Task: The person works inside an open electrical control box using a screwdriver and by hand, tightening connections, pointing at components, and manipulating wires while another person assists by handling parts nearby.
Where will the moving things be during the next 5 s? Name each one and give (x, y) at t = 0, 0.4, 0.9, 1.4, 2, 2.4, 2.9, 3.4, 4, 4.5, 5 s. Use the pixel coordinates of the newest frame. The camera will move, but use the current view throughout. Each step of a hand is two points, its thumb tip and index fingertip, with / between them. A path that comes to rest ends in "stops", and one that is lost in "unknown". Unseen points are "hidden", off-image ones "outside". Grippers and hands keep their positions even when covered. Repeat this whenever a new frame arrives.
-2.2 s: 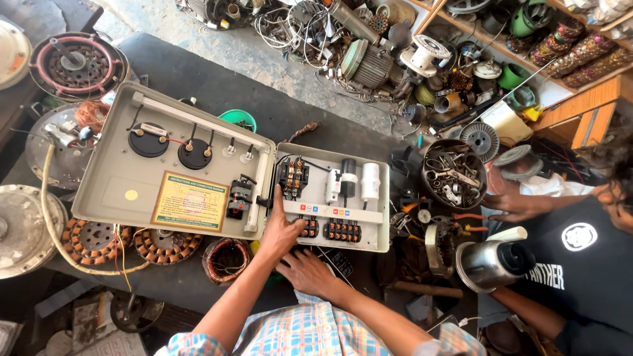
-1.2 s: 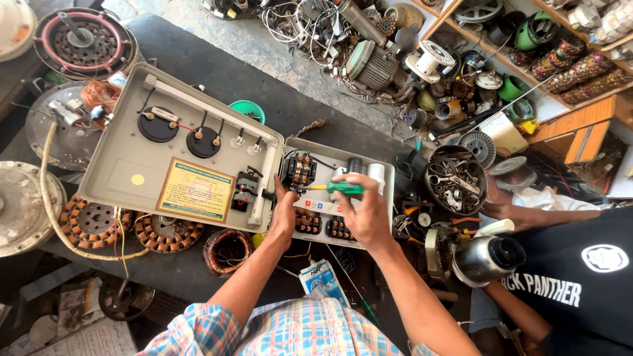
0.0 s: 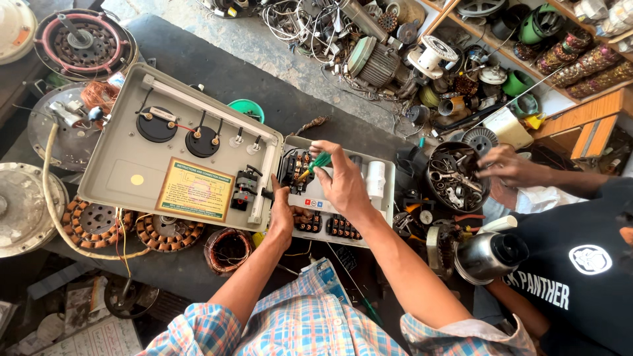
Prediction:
green-handled screwdriver with yellow shaft: (315, 165) (309, 168) (314, 168) (311, 168) (328, 181) (314, 185) (317, 180) (314, 180) (315, 180) (334, 174) (347, 174)
left hand: (282, 187)/(278, 183) (278, 187)/(280, 188) (281, 187)/(285, 188) (282, 190)/(284, 189) (299, 209)/(270, 180) (311, 211)/(277, 179) (317, 214)/(282, 180) (315, 207)/(276, 178) (311, 206)/(275, 182) (310, 211)/(270, 182) (303, 227)/(306, 207)
right hand: (311, 168)/(316, 144) (305, 172)/(309, 147) (307, 172)/(310, 148) (303, 174)/(307, 148) (324, 184)/(334, 159) (311, 189)/(314, 168) (312, 183)/(316, 162) (311, 185)/(311, 161) (310, 183)/(313, 161) (329, 175)/(340, 150) (347, 175)/(364, 151)

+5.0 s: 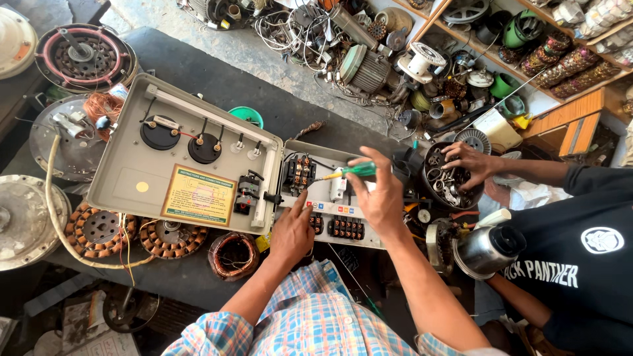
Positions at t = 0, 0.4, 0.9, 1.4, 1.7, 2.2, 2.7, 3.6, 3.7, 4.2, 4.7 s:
green-handled screwdriver with yellow shaft: (346, 171) (336, 165) (330, 163) (315, 163) (308, 160) (306, 168) (322, 182) (305, 169) (301, 166) (291, 155) (291, 152)
grey electrical control box with hinged lid: (249, 178) (249, 178) (249, 178) (246, 176) (239, 174) (238, 180) (242, 173) (243, 176) (243, 175) (237, 171) (242, 170)
left hand: (304, 228)/(306, 208) (305, 228)/(306, 214) (306, 229)/(305, 214) (324, 246)/(311, 211) (324, 246)/(308, 217) (312, 248)/(306, 217) (289, 241)/(302, 224) stops
right hand: (346, 173)/(362, 148) (331, 165)/(348, 139) (324, 162)/(337, 140) (326, 152)/(337, 153) (314, 153)/(330, 151) (311, 156)/(319, 157) (327, 189)/(343, 187) (315, 174)/(323, 171) (313, 166)/(322, 168) (306, 149)/(316, 154) (303, 144)/(307, 142)

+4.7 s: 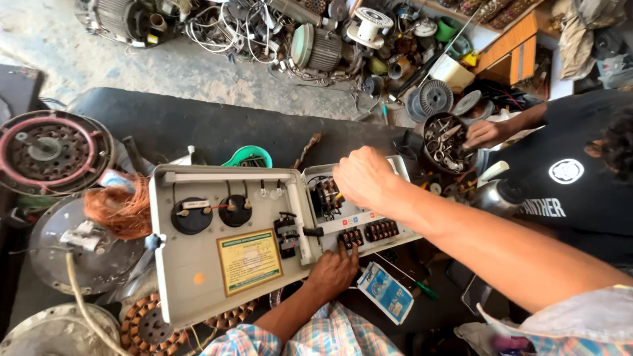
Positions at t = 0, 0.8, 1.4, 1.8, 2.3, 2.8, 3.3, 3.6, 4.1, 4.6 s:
green-handled screwdriver with yellow shaft: (339, 195) (340, 198) (353, 203) (413, 299) (374, 306) hidden hidden hidden hidden hidden
grey electrical control box with hinged lid: (282, 222) (283, 223) (280, 225) (279, 222) (287, 227) (295, 229) stops
black wire: (334, 180) (334, 180) (334, 180) (334, 180) (334, 180) (334, 180) (328, 183) (322, 187) stops
left hand: (350, 265)/(353, 243) (348, 266)/(352, 244) (346, 267)/(349, 246) (345, 266)/(348, 246) (353, 268)/(353, 247) (335, 194)/(331, 164) (325, 186)/(326, 163) (328, 183)/(327, 160) (327, 180)/(324, 157) (327, 177)/(325, 157)
right hand: (348, 183)/(352, 179) (351, 188)/(356, 185) (372, 202)/(377, 200) (401, 296)/(410, 288) (383, 317)/(382, 302) (384, 277)/(381, 269) (360, 183)/(353, 180) (351, 178)/(341, 173) (348, 176)/(337, 172) (350, 183)/(337, 179)

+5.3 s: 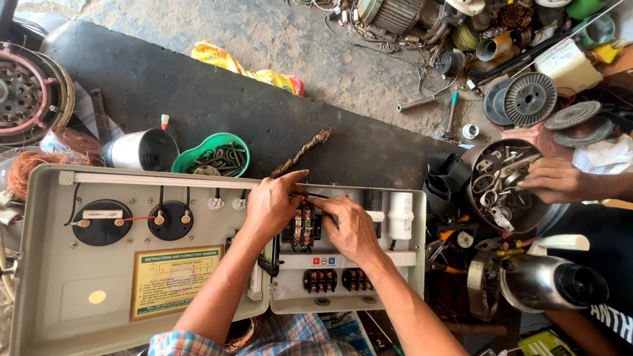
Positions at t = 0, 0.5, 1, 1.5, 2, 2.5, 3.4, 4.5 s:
black wire: (313, 195) (325, 200) (320, 201) (311, 198) stops
left hand: (301, 195)/(306, 169) (293, 207)/(296, 180) (313, 245)/(304, 190) (312, 241)/(302, 180) (309, 237)/(297, 176) stops
right hand: (327, 214)/(311, 199) (404, 275)/(398, 260) (341, 232)/(332, 213) (312, 204)/(315, 199) stops

